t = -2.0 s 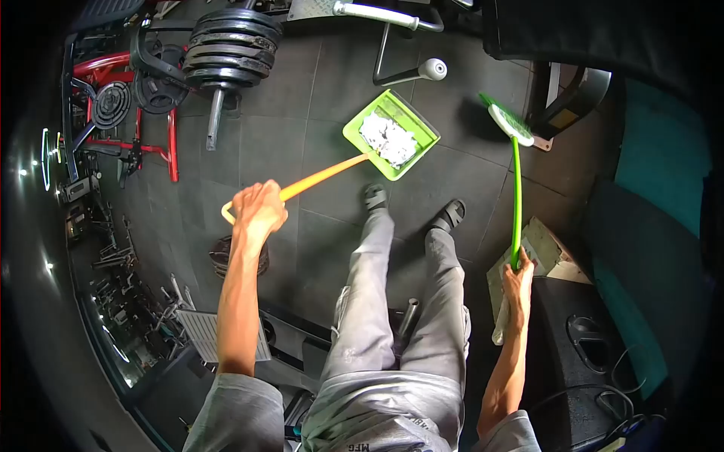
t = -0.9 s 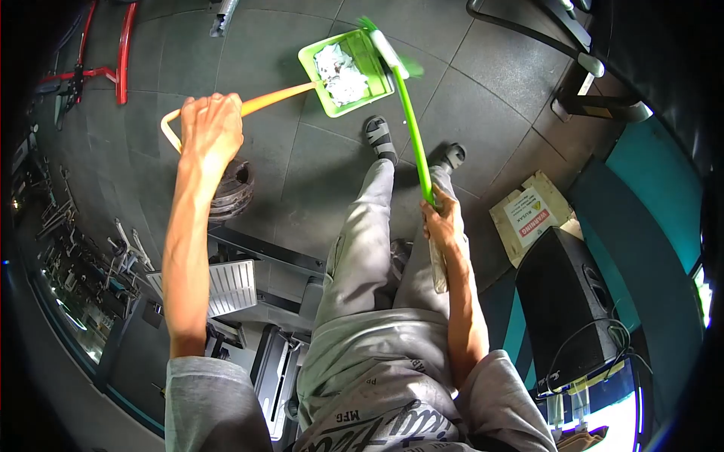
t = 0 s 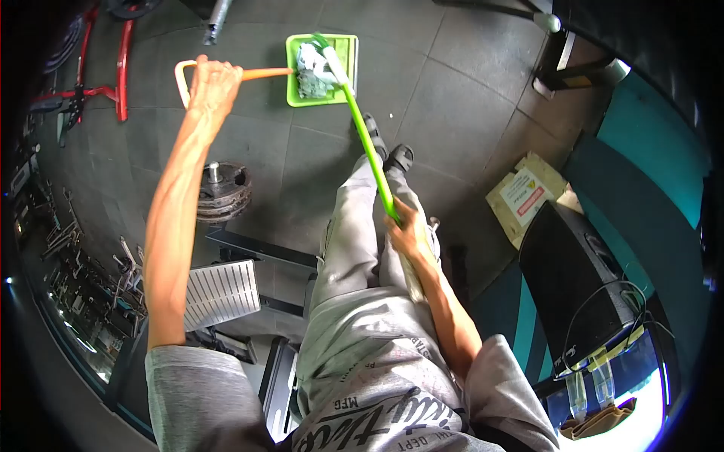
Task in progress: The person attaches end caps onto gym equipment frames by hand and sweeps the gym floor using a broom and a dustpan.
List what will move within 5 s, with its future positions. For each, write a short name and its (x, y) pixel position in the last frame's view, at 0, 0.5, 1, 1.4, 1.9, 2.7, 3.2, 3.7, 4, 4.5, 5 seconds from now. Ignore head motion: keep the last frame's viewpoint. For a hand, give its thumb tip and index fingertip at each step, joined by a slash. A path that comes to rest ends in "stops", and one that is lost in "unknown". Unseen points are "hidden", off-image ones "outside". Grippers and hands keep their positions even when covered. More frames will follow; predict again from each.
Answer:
green dustpan with orange handle: (317, 71) (280, 70) (221, 78) (160, 110) (100, 119) (82, 85) (67, 89) (57, 87) hidden hidden hidden
green broom: (371, 153) (473, 160) (310, 133) (364, 189) (248, 162) (182, 116) (140, 132) (115, 125) (103, 112) (98, 90) (100, 101)
left hand: (225, 81)/(225, 81) (223, 84)/(231, 82) (171, 132)/(173, 133) (140, 201)/(141, 202) (110, 222)/(109, 225) (67, 172)/(66, 173) (55, 152)/(57, 151) (49, 140)/(50, 140) (48, 126)/(47, 127) unknown
right hand: (389, 218)/(396, 195) (458, 198)/(460, 194) (321, 204)/(339, 192) (361, 229)/(359, 234) (250, 187)/(255, 188) (169, 144)/(167, 142) (134, 156)/(133, 156) (112, 137)/(113, 138) (101, 116)/(101, 118) (96, 95)/(96, 96) (90, 126)/(91, 129)

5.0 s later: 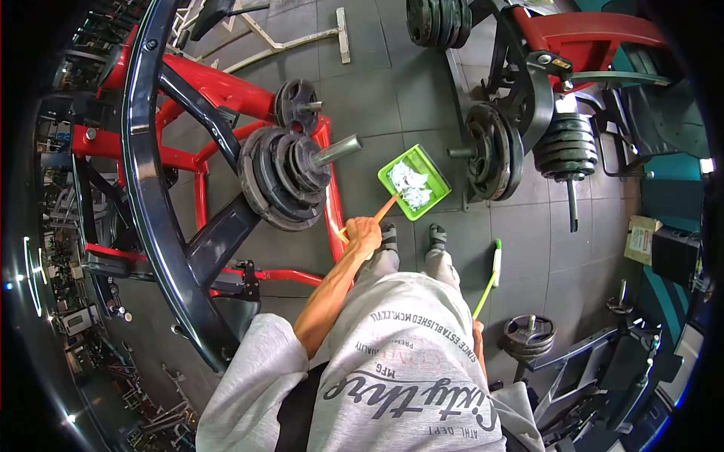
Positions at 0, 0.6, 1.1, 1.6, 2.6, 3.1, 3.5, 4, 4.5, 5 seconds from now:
green dustpan with orange handle: (413, 183) (402, 184) (429, 222) (455, 297) (469, 353) (449, 393) (443, 404) (441, 407) (393, 423) (322, 417)
green broom: (489, 288) (464, 290) (476, 307) (487, 353) (435, 420) (409, 445) (411, 425) (412, 445) (400, 438) (378, 440)
left hand: (373, 236)/(370, 235) (360, 225)/(358, 223) (360, 245)/(355, 241) (375, 318)/(365, 311) (429, 355)/(423, 347) (431, 392)/(432, 385) (437, 403)/(436, 400) (424, 411)/(422, 409) (337, 433)/(334, 430) (278, 420)/(276, 416)
right hand: (470, 316)/(470, 319) (444, 318)/(447, 321) (456, 324)/(458, 326) (464, 369)/(464, 364) (414, 426)/(416, 424) (394, 447)/(394, 446) (393, 430)/(396, 427) outside (385, 441)/(386, 439) (364, 440)/(365, 438)

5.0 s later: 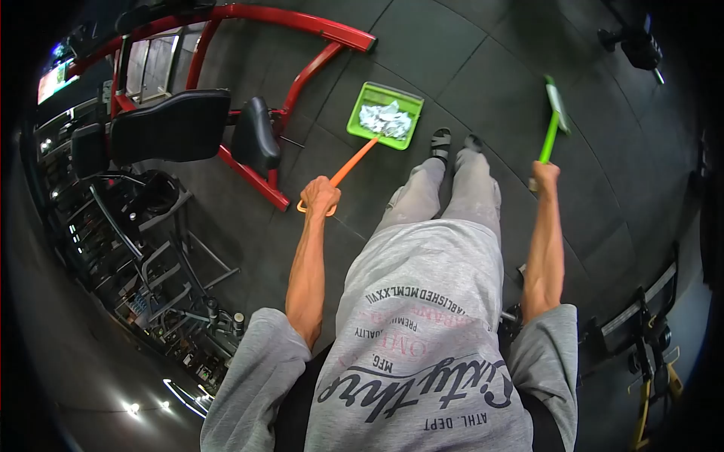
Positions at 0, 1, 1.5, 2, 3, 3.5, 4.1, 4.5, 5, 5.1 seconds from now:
green dustpan with orange handle: (385, 116) (353, 175) (320, 190) (289, 203) (274, 226) (279, 239) (275, 256) (269, 257) (262, 262) (263, 263)
green broom: (550, 138) (526, 109) (357, 191) (362, 134) (317, 223) (363, 235) (295, 214) (302, 223) (293, 245) (289, 236)
left hand: (330, 190)/(326, 189) (297, 250)/(291, 248) (276, 242)/(274, 240) (268, 268)/(264, 268) (246, 256)/(246, 257) (255, 275)/(254, 274) (258, 316)/(258, 312) (261, 309)/(260, 306) (249, 300)/(249, 298) (249, 299)/(249, 296)
right hand: (537, 166)/(537, 166) (520, 137)/(523, 133) (386, 240)/(391, 224) (362, 165)/(373, 157) (348, 261)/(348, 246) (374, 274)/(382, 264) (306, 243)/(311, 235) (327, 252)/(326, 242) (320, 280)/(317, 269) (316, 263)/(313, 253)

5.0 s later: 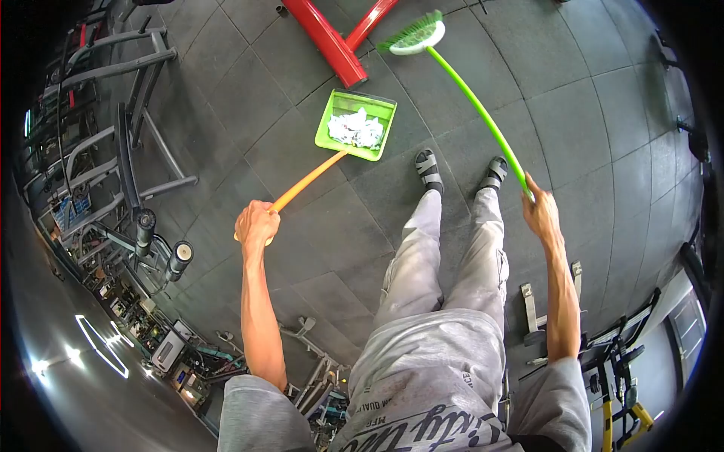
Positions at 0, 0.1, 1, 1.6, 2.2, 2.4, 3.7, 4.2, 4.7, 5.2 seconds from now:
green dustpan with orange handle: (355, 125) (357, 127) (358, 154) (349, 166) (346, 170) (342, 189) (326, 203) (304, 183) (257, 154) (229, 123)
green broom: (480, 111) (461, 95) (450, 132) (448, 164) (476, 212) (484, 207) (421, 225) (523, 186) (510, 125) (499, 102)
left hand: (273, 212)/(269, 207) (273, 209)/(270, 203) (288, 234)/(285, 228) (290, 221)/(283, 222) (280, 245)/(276, 242) (273, 257)/(271, 253) (275, 268)/(271, 265) (274, 262)/(269, 261) (247, 231)/(241, 232) (197, 196)/(193, 198)
right hand: (526, 195)/(528, 173) (507, 163)/(507, 145) (481, 202)/(485, 186) (485, 240)/(489, 222) (510, 298)/(511, 289) (501, 278)/(504, 271) (495, 297)/(502, 281) (540, 252)/(547, 239) (548, 188)/(544, 191) (519, 134)/(518, 135)

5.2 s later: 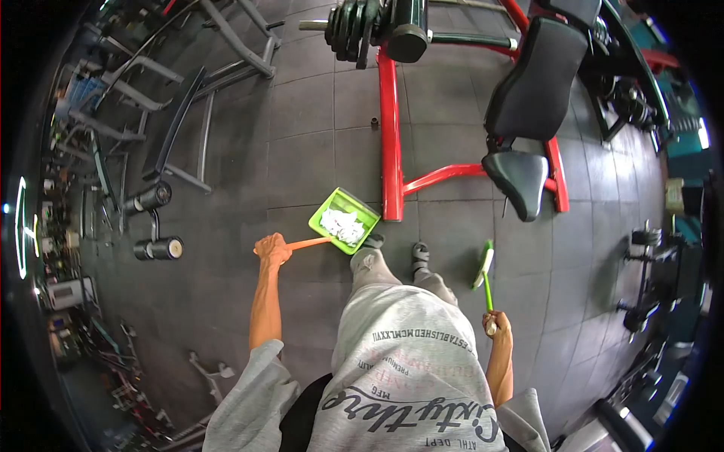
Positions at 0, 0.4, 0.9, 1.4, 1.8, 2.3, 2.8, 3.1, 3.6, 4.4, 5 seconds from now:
green dustpan with orange handle: (344, 221) (339, 188) (340, 179) (327, 184) (320, 167) (316, 153) (313, 145) (313, 143) (301, 116) (282, 67) (276, 55)
green broom: (488, 292) (445, 305) (377, 282) (344, 339) (300, 248) (271, 245) (282, 224) (279, 187) (320, 282) (294, 120) (304, 75)
left hand: (285, 249)/(280, 247) (270, 196)/(268, 193) (282, 153)/(280, 151) (275, 131)/(275, 128) (287, 121)/(289, 118) (286, 105)/(290, 103) (311, 120)/(312, 120) (301, 102)/(303, 101) (244, 91)/(243, 89) (245, 55)/(245, 54) (249, 50)/(250, 48)
right hand: (490, 311)/(489, 311) (429, 341)/(428, 338) (348, 300)/(358, 303) (307, 350)/(316, 353) (274, 255)/(277, 255) (223, 255)/(232, 263) (254, 228)/(254, 229) (243, 206)/(251, 210) (300, 285)/(297, 285) (258, 134)/(269, 139) (291, 77)/(291, 79)

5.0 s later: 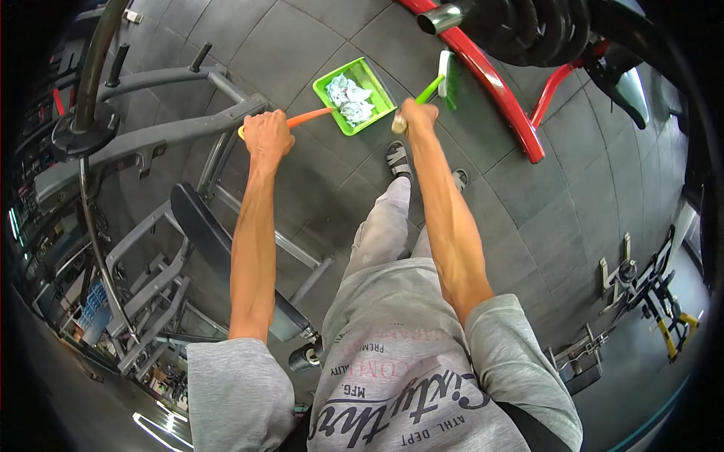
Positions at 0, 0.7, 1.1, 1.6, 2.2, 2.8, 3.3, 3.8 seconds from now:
green dustpan with orange handle: (353, 97) (319, 81) (288, 45) (267, 36) (270, 41) (311, 54) (326, 85) (324, 112)
green broom: (428, 93) (493, 165) (405, 80) (382, 79) (367, 79) (433, 56) (419, 109) (405, 103)
left hand: (282, 133)/(277, 129) (252, 148)/(249, 147) (231, 93)/(227, 93) (216, 69)/(212, 71) (208, 77)/(200, 79) (226, 102)/(231, 100) (213, 113)/(209, 115) (340, 153)/(332, 155)
right hand: (407, 108)/(407, 110) (486, 195)/(485, 196) (416, 124)/(417, 124) (379, 123)/(391, 115) (368, 132)/(376, 121) (462, 107)/(463, 93) (481, 172)/(478, 155) (433, 155)/(436, 139)

